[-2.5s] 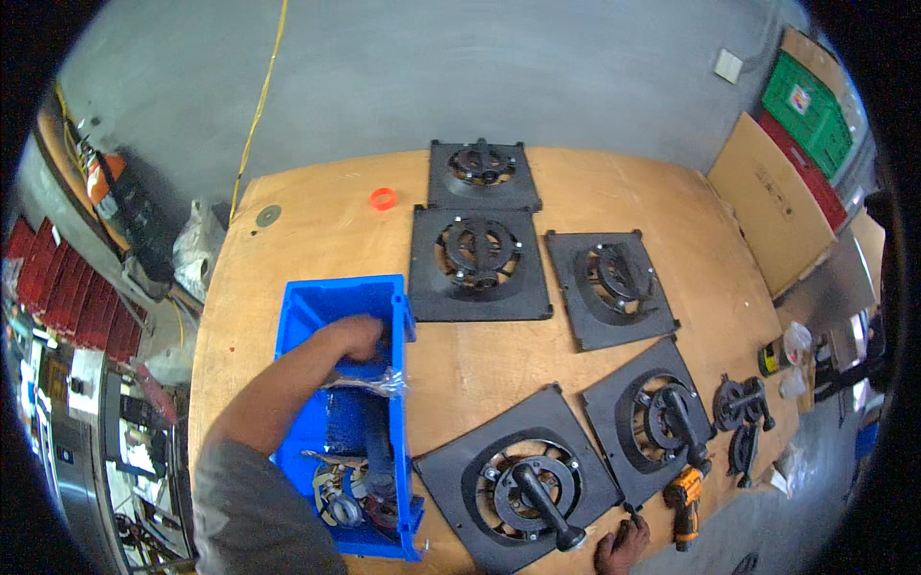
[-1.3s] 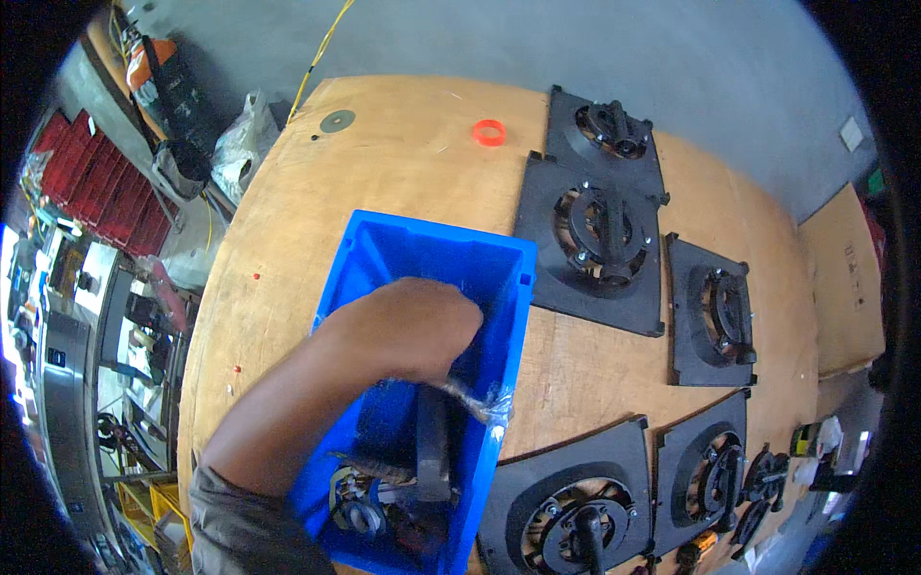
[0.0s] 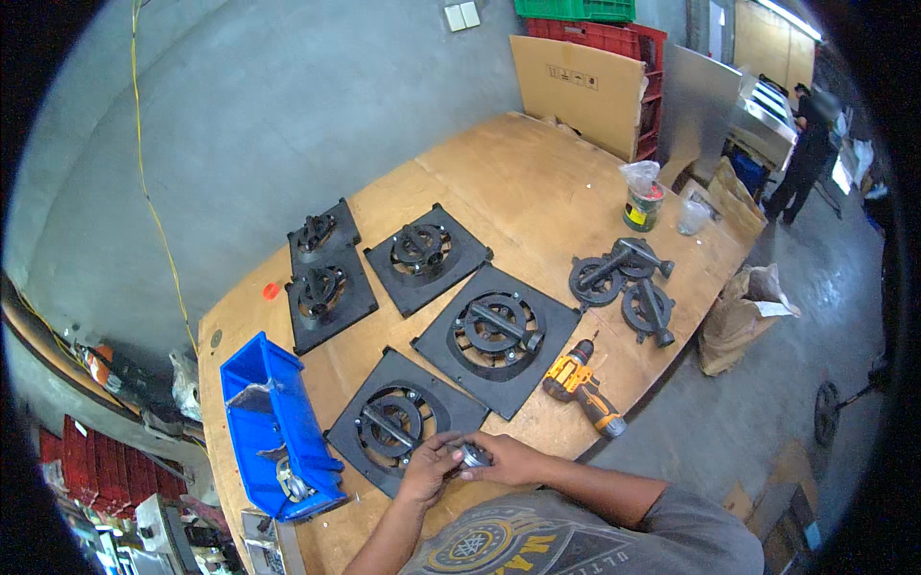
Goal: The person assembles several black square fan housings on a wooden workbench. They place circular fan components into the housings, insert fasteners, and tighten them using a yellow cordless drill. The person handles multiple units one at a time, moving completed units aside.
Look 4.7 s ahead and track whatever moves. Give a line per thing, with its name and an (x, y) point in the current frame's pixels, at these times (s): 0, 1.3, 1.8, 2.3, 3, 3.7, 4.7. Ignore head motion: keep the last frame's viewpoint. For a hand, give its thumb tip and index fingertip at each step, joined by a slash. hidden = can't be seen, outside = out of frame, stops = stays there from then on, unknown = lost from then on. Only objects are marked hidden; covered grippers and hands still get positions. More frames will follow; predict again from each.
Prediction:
round silver metal disc: (473, 456) (529, 346) (528, 345) (530, 346) (547, 351) stops
round silver metal disc: (468, 453) (427, 264) (429, 259) stops
left hand: (460, 451)/(459, 432) (422, 274)/(420, 255) (425, 270)/(418, 250) (386, 344)/(367, 325) (326, 488)/(314, 484) (291, 414)/(292, 407) (383, 519)/(378, 497)
right hand: (462, 479)/(460, 441) (507, 355)/(535, 330) (511, 351)/(534, 335) (513, 355)/(538, 321) (551, 348)/(553, 306) (566, 410)/(583, 381) (396, 511)/(405, 509)

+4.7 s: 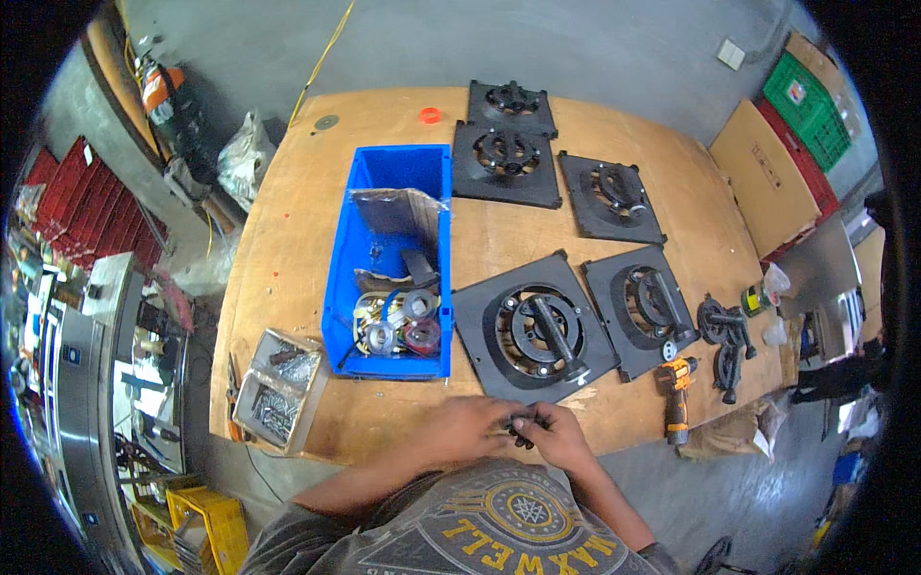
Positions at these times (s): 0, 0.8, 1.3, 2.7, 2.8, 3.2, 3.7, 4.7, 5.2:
yellow cordless drill: (675, 390) (675, 390) (675, 390) (670, 382) (671, 381) (697, 391) (705, 390) stops
small brass threaded fitting: hidden hidden (586, 406) (646, 411) (647, 405) (652, 379) (657, 348) (665, 339) (659, 338)
left hand: (504, 427)/(505, 400) (398, 323)/(383, 300) (578, 422)/(592, 392) (643, 357)/(641, 351) (644, 356)/(639, 351) (655, 353)/(651, 345) (661, 333)/(654, 324) (652, 342)/(665, 321) (652, 341)/(666, 319)
right hand: (517, 422)/(518, 423) (548, 427)/(552, 419) (595, 394)/(586, 383) (646, 416)/(644, 406) (656, 410)/(652, 402) (684, 406)/(684, 394) (654, 348)/(657, 334) (664, 341)/(669, 328) (665, 337)/(671, 318)

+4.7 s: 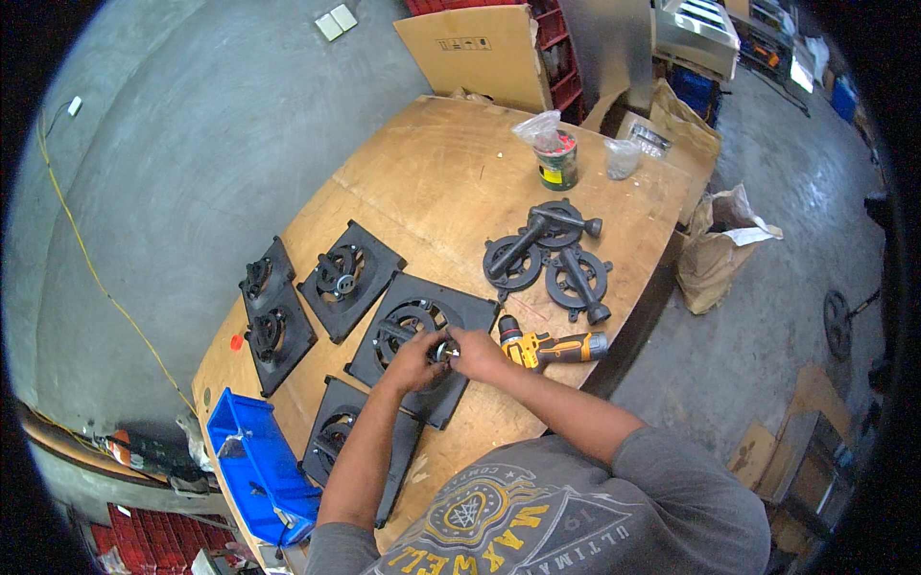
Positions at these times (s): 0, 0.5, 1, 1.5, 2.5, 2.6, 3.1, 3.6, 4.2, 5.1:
round silver metal disc: (443, 351) (443, 350) (443, 349) (432, 349) (434, 354) (437, 349) (456, 338) (459, 329) (452, 343) (450, 344)
small brass threaded fitting: (453, 354) (450, 356) (453, 353) (444, 355) (443, 358) hidden hidden hidden (464, 346) (470, 345)
left hand: (443, 369)/(443, 336) (444, 367)/(443, 333) (447, 363)/(444, 334) (440, 364)/(434, 337) (439, 370)/(436, 342) (443, 364)/(438, 335) (461, 350)/(461, 321) (466, 347)/(463, 317) (459, 358)/(459, 328) (455, 361)/(456, 327)
right hand: (450, 358)/(451, 338) (453, 351)/(449, 325) (453, 354)/(461, 340) (441, 355)/(455, 359) (442, 352)/(451, 359) (443, 352)/(451, 358) (463, 340)/(470, 337) (471, 329)/(477, 328) (460, 348)/(472, 349) (473, 336)/(471, 347)

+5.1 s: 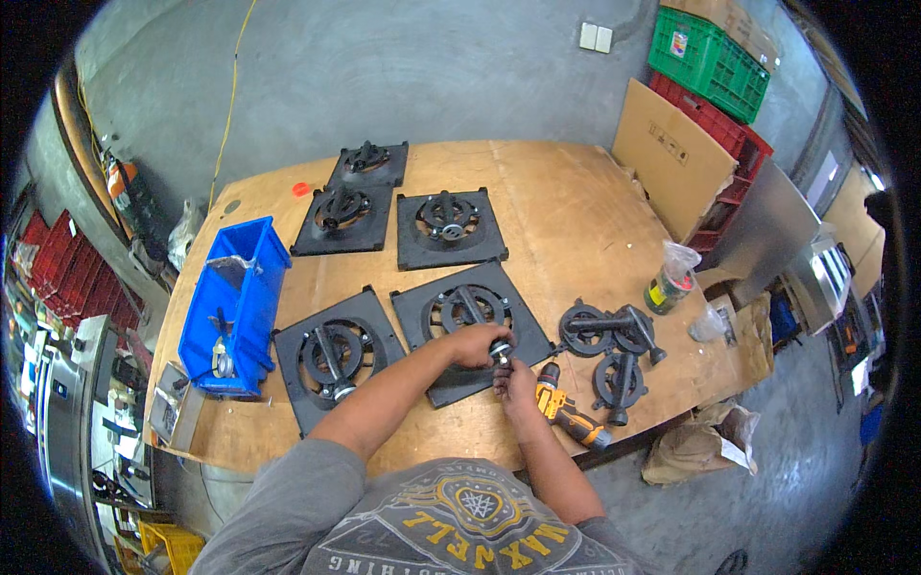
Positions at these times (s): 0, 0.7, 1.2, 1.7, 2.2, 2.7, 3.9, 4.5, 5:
round silver metal disc: (501, 349) (501, 349) (500, 349) (500, 350) (499, 349) (498, 350) (496, 350) (481, 347) (476, 333)
left hand: (488, 364)/(511, 340) (489, 365)/(511, 339) (490, 364)/(510, 340) (490, 365)/(511, 341) (489, 364)/(510, 340) (490, 364)/(509, 340) (484, 363)/(505, 339) (478, 362)/(494, 333) (472, 353)/(486, 330)
right hand: (512, 357)/(502, 363) (505, 358)/(510, 358) (510, 357)/(505, 357) (500, 371)/(511, 353) (501, 359)/(507, 356) (510, 356)/(508, 357) (501, 355)/(502, 365) (482, 352)/(475, 366) (483, 338)/(478, 353)

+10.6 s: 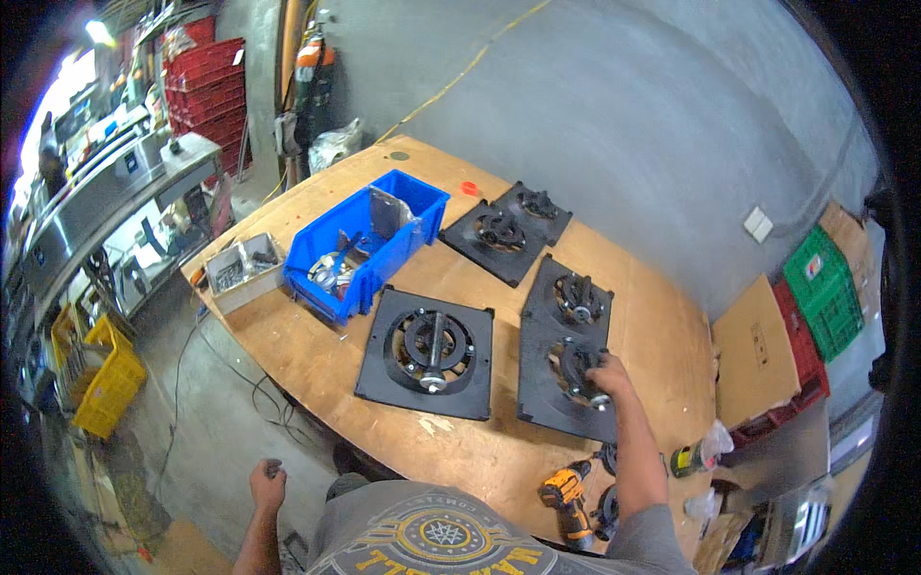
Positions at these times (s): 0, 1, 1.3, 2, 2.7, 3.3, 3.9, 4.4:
black square housing with round burner: (573, 378) outside outside outside outside outside outside outside
left hand: (278, 473)/(275, 465) (444, 466)/(453, 451) (530, 482)/(536, 460) (515, 446)/(515, 430) (520, 448)/(512, 430) (511, 442)/(503, 421) (522, 475)/(519, 441) (655, 506)/(659, 496)
right hand: (587, 375)/(590, 362) outside outside outside outside outside outside outside

